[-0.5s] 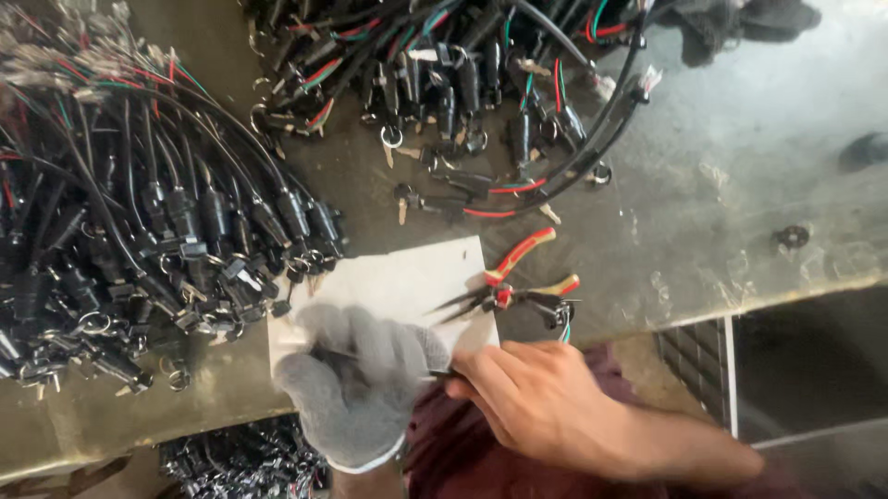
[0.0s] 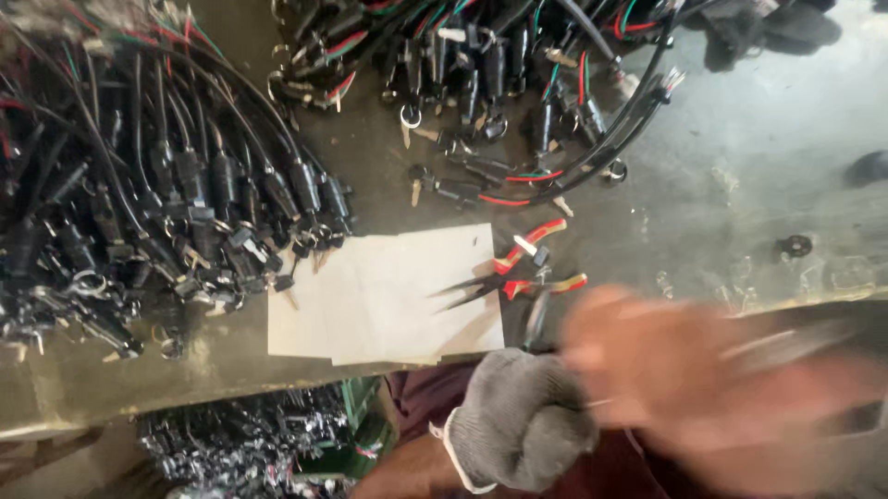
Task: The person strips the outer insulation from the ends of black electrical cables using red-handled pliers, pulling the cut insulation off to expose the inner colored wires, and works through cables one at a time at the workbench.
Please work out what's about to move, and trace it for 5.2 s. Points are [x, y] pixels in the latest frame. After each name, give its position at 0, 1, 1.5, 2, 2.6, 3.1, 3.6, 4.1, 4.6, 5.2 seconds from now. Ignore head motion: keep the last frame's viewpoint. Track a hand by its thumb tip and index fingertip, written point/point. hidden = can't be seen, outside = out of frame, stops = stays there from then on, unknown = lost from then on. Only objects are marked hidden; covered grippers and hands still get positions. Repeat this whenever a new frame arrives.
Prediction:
red-handled needle-nose pliers: [505, 280] [505, 280] [505, 280] [505, 280] [505, 280] [513, 280] [520, 303] [515, 311] [508, 306] [523, 320]
black cable with key switch and white connector: [569, 381] [404, 343] [395, 318] [397, 293] [398, 249] [436, 238] [520, 248] [524, 244] [502, 228] [533, 230]
left hand: [582, 435]/[577, 437] [475, 339]/[460, 309] [487, 338]/[475, 295] [503, 345]/[508, 285] [481, 321]/[486, 313] [440, 297]/[451, 277] [455, 343]/[458, 277] [461, 337]/[461, 280] [493, 351]/[451, 281] [507, 355]/[470, 295]
right hand: [751, 359]/[667, 395] [516, 316]/[495, 273] [506, 332]/[496, 288] [497, 320]/[475, 314] [488, 330]/[474, 293] [507, 308]/[523, 262] [514, 289]/[505, 272] [510, 304]/[504, 280] [508, 309]/[506, 278] [505, 319]/[523, 290]

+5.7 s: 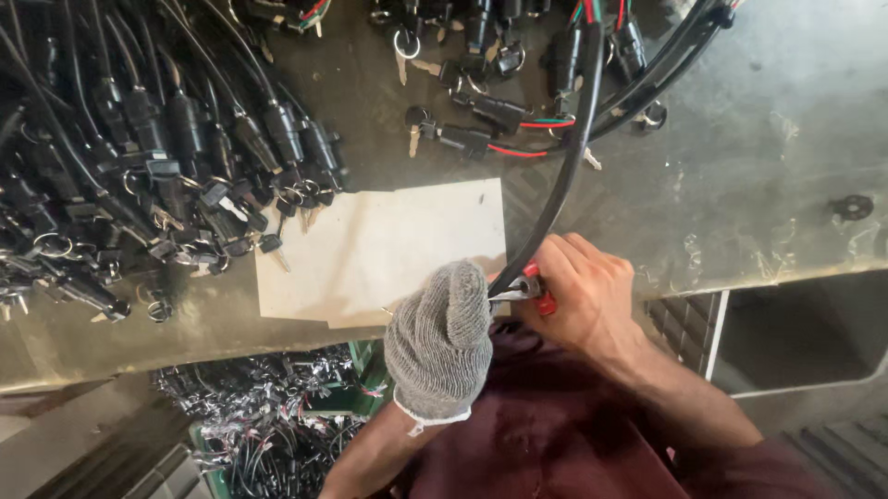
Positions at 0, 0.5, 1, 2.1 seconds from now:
red-handled needle-nose pliers: [533, 288] [533, 290] [517, 249] [540, 231]
black cable with key switch and white connector: [562, 187] [621, 251] [450, 200] hidden
black cable with key switch and red wire: [594, 137] [594, 137] [594, 137] [591, 214]
left hand: [475, 305]/[461, 265] [530, 383]/[528, 273] [404, 269]/[395, 232] [489, 322]/[501, 285]
right hand: [514, 291]/[534, 260] [496, 291]/[522, 275] [489, 263]/[518, 211] [615, 244]/[567, 258]

